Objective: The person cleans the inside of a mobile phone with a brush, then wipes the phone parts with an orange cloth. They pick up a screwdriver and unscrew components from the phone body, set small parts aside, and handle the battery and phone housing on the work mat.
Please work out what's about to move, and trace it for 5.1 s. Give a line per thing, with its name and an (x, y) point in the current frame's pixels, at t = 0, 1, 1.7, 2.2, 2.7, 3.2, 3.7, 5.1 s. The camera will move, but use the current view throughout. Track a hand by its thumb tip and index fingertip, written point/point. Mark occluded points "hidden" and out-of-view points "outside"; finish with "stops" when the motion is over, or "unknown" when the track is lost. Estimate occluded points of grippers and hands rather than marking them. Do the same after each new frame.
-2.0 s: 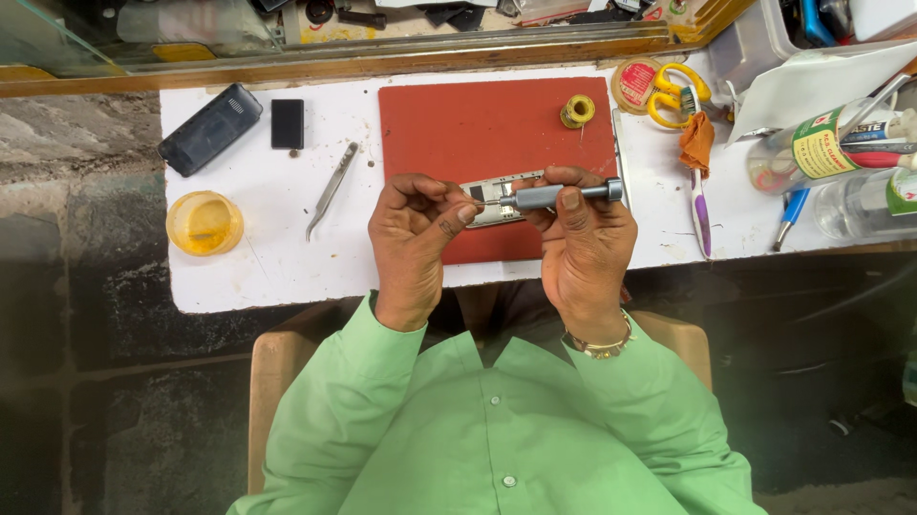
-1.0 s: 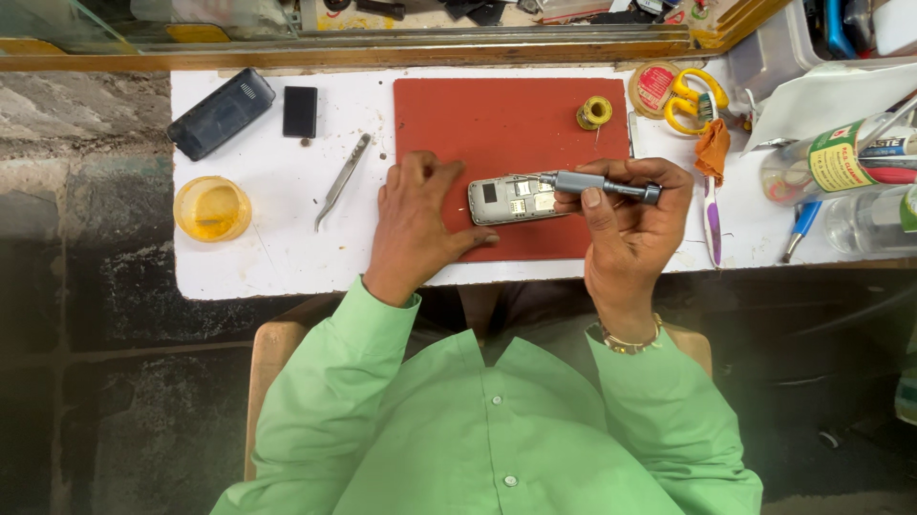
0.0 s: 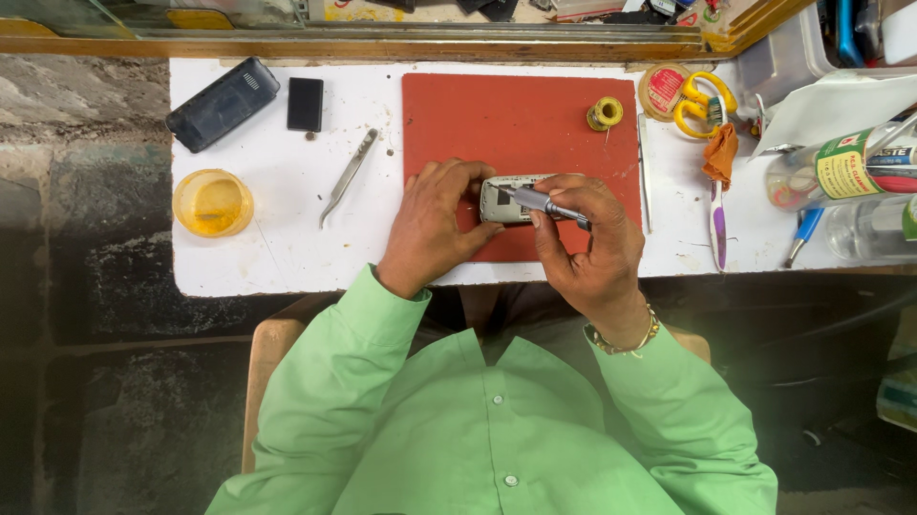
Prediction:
grey precision screwdriver: (542, 203) (490, 157) (487, 162) (486, 162) (493, 152) (494, 154) (489, 148) hidden
opened silver phone body: (530, 199) (514, 203) (510, 207) (508, 206) (516, 205) (516, 206) (516, 205) (490, 205)
left hand: (499, 230)/(489, 175) (497, 230)/(472, 181) (499, 229)/(478, 181) (496, 228)/(475, 180) (497, 225)/(474, 177) (498, 226)/(477, 175) (498, 224)/(477, 173) (495, 221)/(472, 166)
right hand: (534, 212)/(559, 192) (487, 175)/(484, 139) (475, 186)/(469, 141) (479, 169)/(460, 139) (465, 154)/(478, 136) (477, 159)/(490, 142) (480, 159)/(491, 145) (464, 153)/(477, 138)

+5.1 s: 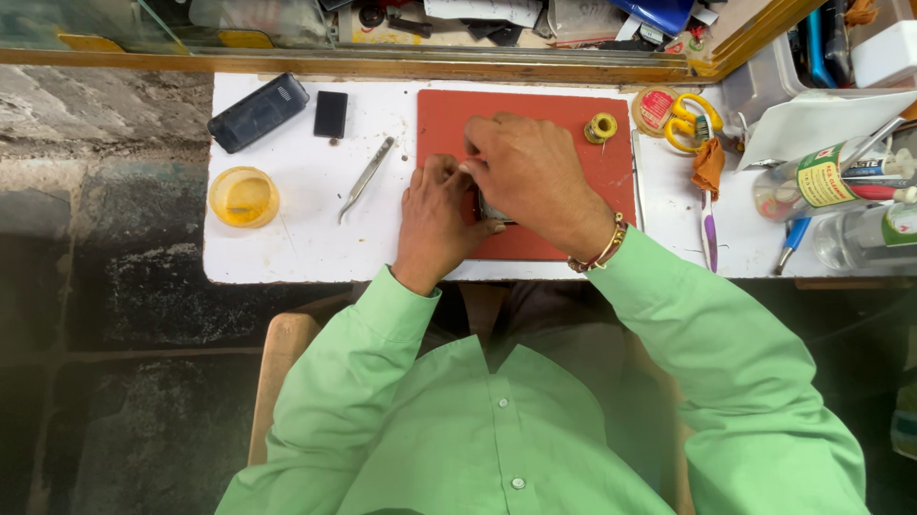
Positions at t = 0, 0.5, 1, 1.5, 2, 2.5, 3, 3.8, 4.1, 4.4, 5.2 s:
grey precision screwdriver: hidden (509, 171) (741, 161) (727, 160) (732, 173) stops
opened silver phone body: (494, 210) (498, 204) (529, 218) (528, 227) (524, 222) (523, 223) (524, 215) (524, 200) (527, 204) stops
left hand: (499, 231)/(478, 179) (497, 232)/(482, 181) (497, 227)/(496, 197) (485, 233)/(500, 212) (497, 230)/(502, 205) (512, 225)/(514, 209) (513, 215)/(501, 178) (493, 200)/(503, 184) (496, 208)/(506, 188) stops
right hand: (471, 164)/(484, 150) (491, 181)/(493, 153) (735, 183)/(745, 163) (724, 182)/(728, 172) (524, 233)/(534, 204) (521, 230)/(530, 211) (527, 227)/(539, 207) (551, 215)/(557, 195) (546, 217)/(552, 191) (535, 219)/(541, 196) (539, 219)/(560, 188)

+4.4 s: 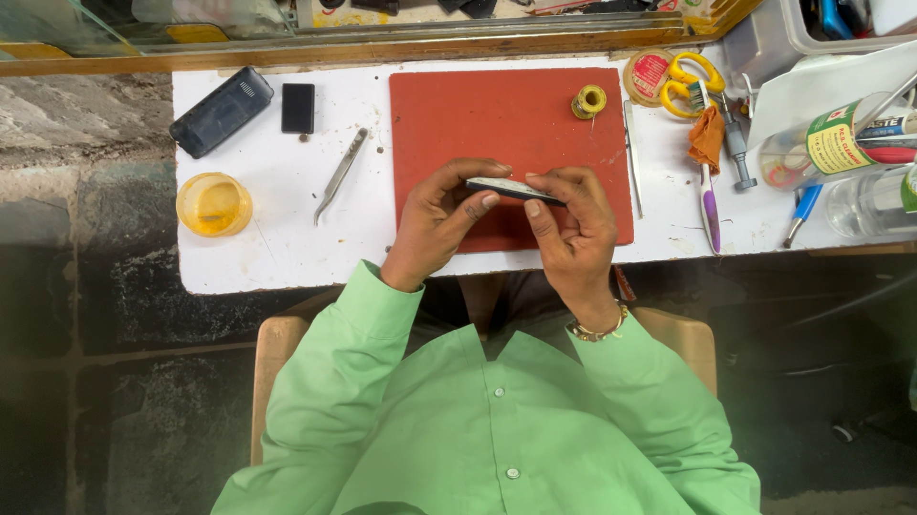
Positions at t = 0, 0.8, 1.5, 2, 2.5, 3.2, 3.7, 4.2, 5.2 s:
black phone battery: (297, 109) (297, 109) (297, 109) (297, 109) (297, 109) (297, 109) (297, 109) (300, 103) (378, 128)
left hand: (492, 199)/(498, 173) (487, 193)/(491, 174) (490, 201)/(473, 132) (478, 188)/(466, 126) (466, 165)/(479, 143) (467, 171)/(471, 141) (483, 207)/(464, 156) (321, 119)/(281, 105) (372, 141)/(364, 131)
right hand: (527, 204)/(531, 178) (530, 203)/(551, 168) (559, 213)/(565, 195) (537, 219)/(559, 172) (548, 207)/(562, 164) (550, 208)/(565, 165) (551, 202)/(554, 170) (553, 195)/(562, 168) (574, 196)/(585, 173)

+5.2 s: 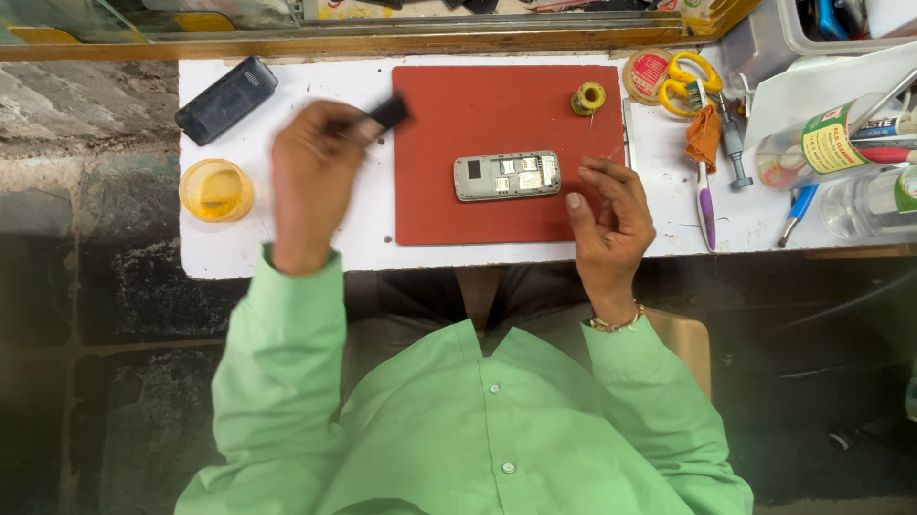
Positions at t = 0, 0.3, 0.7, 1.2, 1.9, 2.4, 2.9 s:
opened silver phone body: (506, 176) (506, 176) (506, 176) (487, 152) (500, 146) stops
black phone battery: (380, 120) (532, 224) (608, 200) (624, 204) (585, 197) (571, 178) (578, 169)
left hand: (374, 134)/(366, 125) (515, 236)/(506, 217) (477, 216)/(459, 151) (461, 155)/(465, 103) (487, 130)/(493, 105) (482, 124)/(488, 100) (485, 129)/(495, 105)
right hand: (572, 193)/(583, 171) (556, 232)/(561, 204) (622, 205)/(614, 182) (634, 212)/(637, 179) (584, 207)/(599, 189) (574, 184)/(585, 153) (589, 170)/(599, 141)

